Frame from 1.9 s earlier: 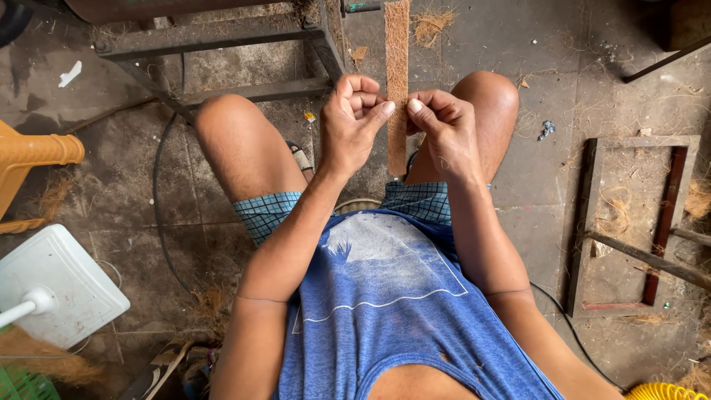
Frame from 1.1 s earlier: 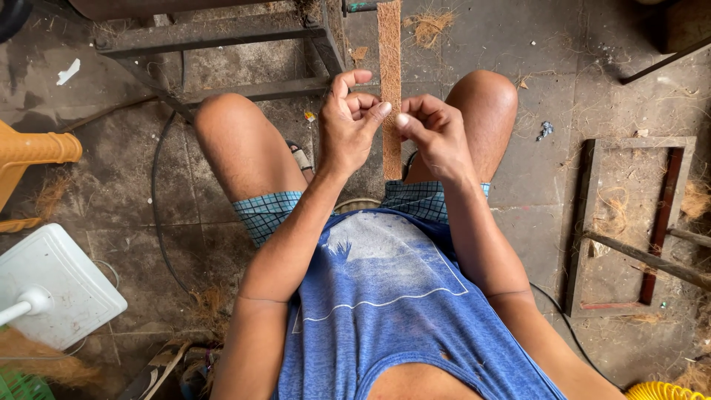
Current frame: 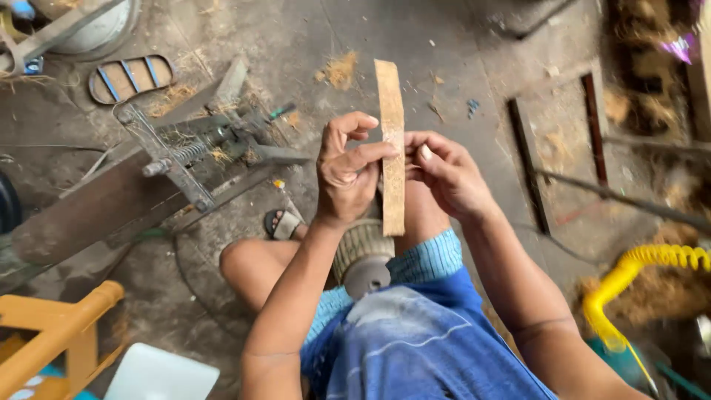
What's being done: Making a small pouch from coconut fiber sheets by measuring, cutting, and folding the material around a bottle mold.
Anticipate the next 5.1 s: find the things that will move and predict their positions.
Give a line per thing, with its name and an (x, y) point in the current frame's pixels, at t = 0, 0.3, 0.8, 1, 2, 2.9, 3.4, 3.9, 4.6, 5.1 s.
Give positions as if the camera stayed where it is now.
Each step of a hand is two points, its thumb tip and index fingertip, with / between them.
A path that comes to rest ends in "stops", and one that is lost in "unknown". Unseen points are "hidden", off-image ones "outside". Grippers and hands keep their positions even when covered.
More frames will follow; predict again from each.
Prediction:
long coconut fiber strip: (392, 148) (544, 177) outside outside outside outside outside outside outside outside
left hand: (383, 146)/(397, 155) (603, 229)/(600, 172) outside outside outside outside (662, 165)/(660, 147) outside outside outside
right hand: (419, 150)/(400, 140) (594, 230)/(585, 205) outside outside outside outside outside outside outside outside

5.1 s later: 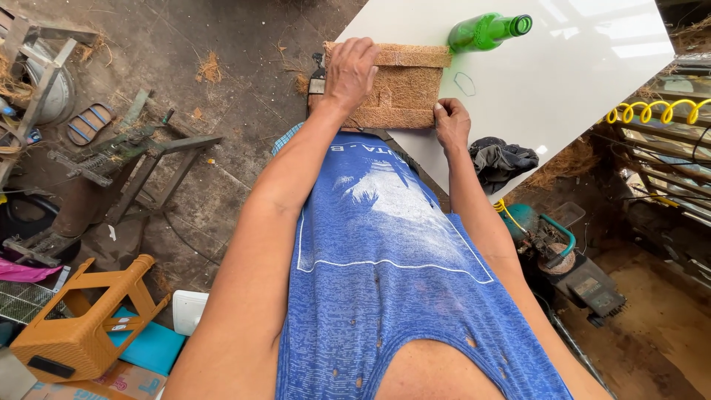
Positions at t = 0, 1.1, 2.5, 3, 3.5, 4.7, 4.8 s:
long coconut fiber strip: (390, 56) (390, 45) (408, 83) (389, 77) (395, 68) stops
left hand: (375, 67)/(378, 48) (387, 76)/(384, 72) (404, 86)/(400, 70) (369, 76)/(376, 70) (365, 68)/(374, 61) (366, 64)/(369, 53) (366, 64)/(370, 53)
right hand: (437, 106)/(436, 105) (389, 95)/(394, 78) (408, 86)/(410, 84) (361, 90)/(381, 56) (362, 72)/(375, 40) stops

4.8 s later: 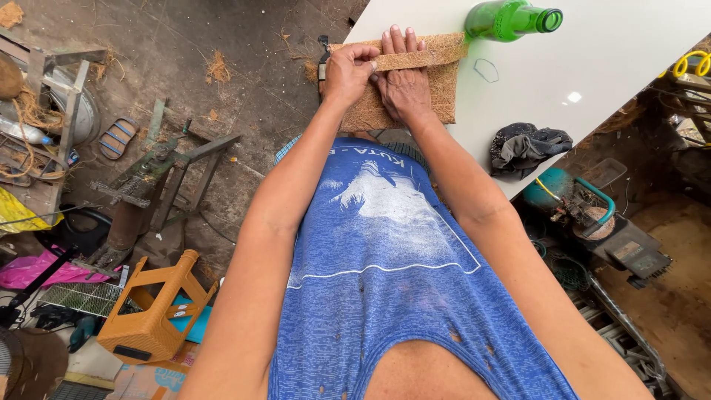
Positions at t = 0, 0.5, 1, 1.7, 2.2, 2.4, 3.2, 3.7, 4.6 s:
left hand: (376, 64)/(379, 52) (365, 58)/(371, 48) (374, 65)/(378, 53) (374, 63)/(379, 53) (374, 61)/(379, 50) (360, 61)/(369, 49) (370, 63)/(371, 56) (371, 63)/(375, 54) (372, 69)/(371, 54)

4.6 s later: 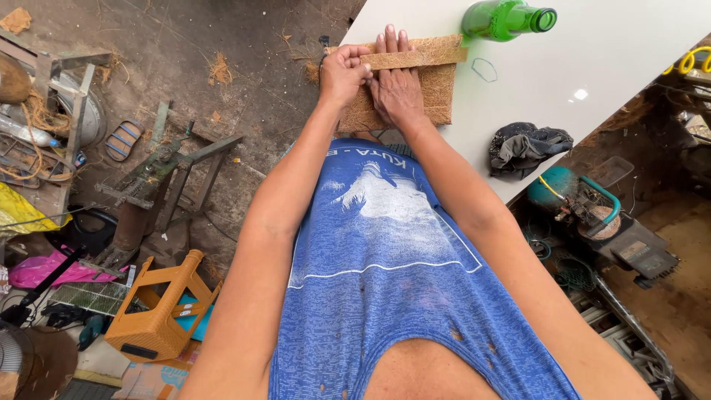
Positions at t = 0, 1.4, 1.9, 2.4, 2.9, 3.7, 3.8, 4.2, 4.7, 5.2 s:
long coconut fiber strip: (404, 59) (420, 118) (444, 183) (450, 280) (456, 295) (461, 289) (461, 288) stops
teal-handled scissors: hidden hidden (426, 271) (426, 271) (426, 271) (426, 264) (424, 264) (426, 266) (427, 265) (434, 286)
left hand: (370, 68)/(370, 53) (417, 116)/(416, 117) (441, 185)/(437, 187) (449, 280)/(445, 280) (456, 293)/(453, 294) (460, 290)/(456, 289) (461, 288)/(457, 288) stops
right hand: (367, 73)/(379, 36) (426, 104)/(426, 109) (453, 192)/(442, 185) (406, 277)/(405, 274) (409, 276)/(413, 276) (412, 263)/(415, 271) (411, 262)/(414, 269) (413, 263)/(415, 269) (414, 261)/(416, 267) (416, 287)/(420, 283)

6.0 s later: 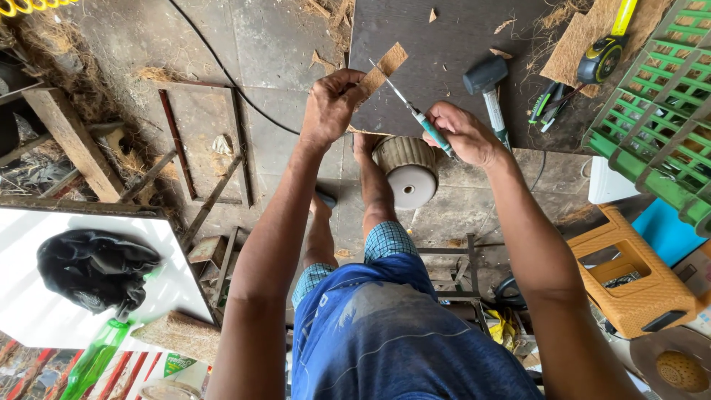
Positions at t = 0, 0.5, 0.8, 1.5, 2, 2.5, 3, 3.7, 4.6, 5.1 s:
long coconut fiber strip: (360, 91) (377, 91) (391, 89) (399, 104) (388, 111) (365, 106) (327, 182) outside outside outside
teal-handled scissors: (416, 111) (427, 113) (438, 113) (458, 102) (486, 34) (484, 12) stops
small coconut fiber offcut: hidden hidden hidden (430, 57) (430, 57) (416, 56) (367, 154) outside outside outside
left hand: (364, 89)/(371, 87) (384, 84)/(386, 93) (400, 81)/(403, 88) (411, 81)/(413, 90) (375, 92)/(375, 91) (344, 98)/(340, 98) (325, 175)/(332, 167) outside outside outside
right hand: (428, 140)/(428, 132) (439, 142)/(441, 135) (447, 142)/(452, 136) (480, 135)/(479, 119) (488, 43)/(505, 27) (436, 64)/(427, 51) (384, 141)/(395, 130) outside outside outside

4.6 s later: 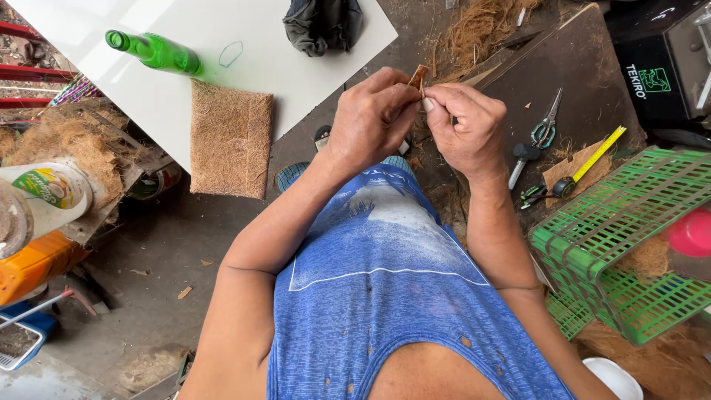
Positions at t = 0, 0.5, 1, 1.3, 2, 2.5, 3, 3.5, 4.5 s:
long coconut fiber strip: (414, 84) (412, 83) (402, 76) (399, 78) (405, 81) stops
small coconut fiber offcut: (423, 92) (415, 99) (404, 93) (399, 95) stops
left hand: (416, 102)/(421, 97) (409, 105)/(409, 110) (400, 101)/(401, 98) (398, 101)/(400, 98) (401, 104)/(399, 104) (396, 101)/(399, 100) (392, 103)/(398, 102) (399, 103)/(398, 101) (394, 97)/(397, 105)
right hand: (430, 96)/(426, 93) (429, 100)/(422, 98) (416, 94)/(412, 93) (413, 94)/(407, 98) (421, 101)/(411, 103) (420, 100)/(410, 105) (418, 103)/(413, 111) (421, 105)/(408, 106) (414, 102)/(413, 106)

